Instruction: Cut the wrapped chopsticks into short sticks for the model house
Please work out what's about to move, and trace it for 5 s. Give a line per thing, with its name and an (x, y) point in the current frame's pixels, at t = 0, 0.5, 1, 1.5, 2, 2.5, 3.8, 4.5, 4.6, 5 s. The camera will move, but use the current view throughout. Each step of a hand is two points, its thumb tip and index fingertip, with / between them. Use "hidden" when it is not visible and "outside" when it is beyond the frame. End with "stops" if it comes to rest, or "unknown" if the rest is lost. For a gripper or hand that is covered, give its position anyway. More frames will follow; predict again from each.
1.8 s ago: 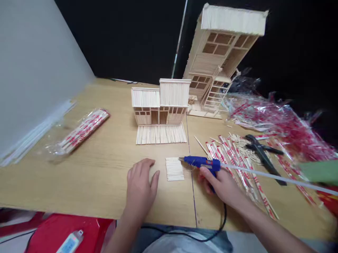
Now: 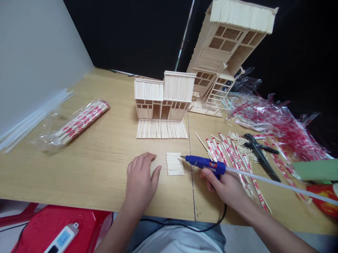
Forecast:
blue hot glue gun: (208, 165) (206, 165) (205, 165) (206, 167) (212, 172) (206, 172) (211, 174) (209, 165) (207, 164) (205, 164)
left hand: (158, 166)/(156, 158) (158, 166)/(156, 159) (158, 166)/(156, 159) (158, 166)/(156, 159) (172, 187)/(177, 198) (213, 190)/(219, 198) (218, 196)/(223, 189) (142, 125)/(144, 132) (143, 128)/(144, 135) (141, 131)/(143, 138)
right hand: (203, 169)/(206, 184) (201, 168)/(209, 186) (201, 169)/(208, 187) (201, 170)/(208, 186) (209, 178)/(203, 185) (238, 193)/(228, 190) (210, 185)/(198, 186) (209, 169)/(203, 179) (207, 169)/(203, 181) (204, 171)/(204, 184)

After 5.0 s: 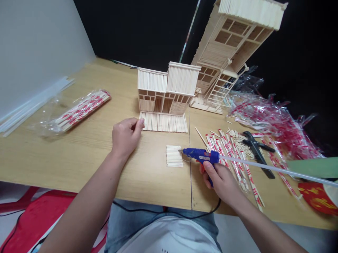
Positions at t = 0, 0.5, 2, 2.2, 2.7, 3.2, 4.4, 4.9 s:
blue hot glue gun: (204, 157) (206, 161) (209, 175) (208, 175) (201, 153) (199, 150) (203, 166) (205, 173)
right hand: (203, 162)/(201, 175) (206, 168)/(204, 181) (209, 184)/(212, 203) (209, 183)/(212, 201) (201, 159)/(202, 173) (198, 155)/(203, 172) (203, 172)/(206, 189) (205, 180)/(214, 203)

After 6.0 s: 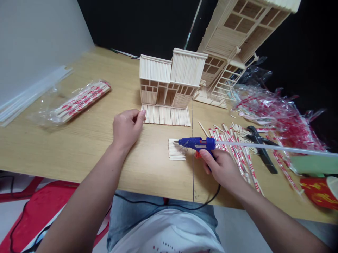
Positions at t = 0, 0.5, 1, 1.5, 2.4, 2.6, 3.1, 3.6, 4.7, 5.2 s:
blue hot glue gun: (200, 145) (198, 142) (200, 148) (203, 159) (201, 162) (199, 146) (194, 142) (195, 144) (199, 162) (202, 161)
right hand: (200, 150)/(202, 164) (196, 147)/(197, 157) (199, 153)/(203, 169) (202, 165)/(212, 185) (202, 169)/(208, 186) (199, 153)/(202, 168) (193, 146)/(197, 161) (194, 149)/(199, 164) (200, 168)/(210, 189) unknown

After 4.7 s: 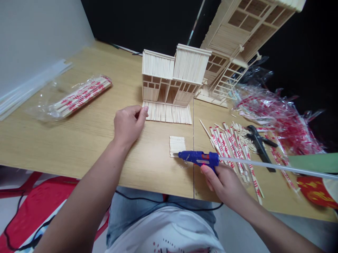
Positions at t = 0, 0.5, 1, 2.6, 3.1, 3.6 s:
blue hot glue gun: (201, 159) (204, 158) (208, 158) (226, 158) (222, 157) (229, 161)

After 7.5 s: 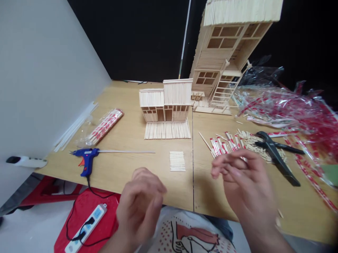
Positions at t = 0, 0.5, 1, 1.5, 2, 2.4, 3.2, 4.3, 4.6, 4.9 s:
short wooden stick: hidden hidden hidden hidden (209, 153) (188, 157) (186, 154) (186, 154) (185, 154) (181, 154)
left hand: (157, 186)/(155, 181) (170, 171)/(167, 155) stops
right hand: (220, 163)/(224, 156) (193, 164)/(194, 150) (194, 163)/(194, 150) (216, 154)/(214, 155) (212, 154)/(211, 157) (193, 157)/(191, 159) (189, 153)/(187, 157) (188, 155)/(187, 156) (188, 154)/(187, 155) (186, 154)/(181, 155)

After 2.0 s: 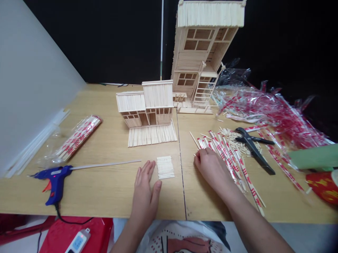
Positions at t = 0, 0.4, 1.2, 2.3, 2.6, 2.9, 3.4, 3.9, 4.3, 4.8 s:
short wooden stick: (195, 155) (176, 162) (173, 159) (173, 160) (173, 159) (168, 160) (174, 161) (225, 177) (185, 159) hidden
right hand: (199, 156)/(198, 158) (180, 161)/(179, 163) (176, 158)/(175, 162) (176, 160)/(174, 161) (176, 159)/(174, 161) (173, 160)/(169, 161) (178, 162)/(174, 162) (210, 171)/(206, 174) (188, 160)/(186, 159) (176, 167)/(176, 155)

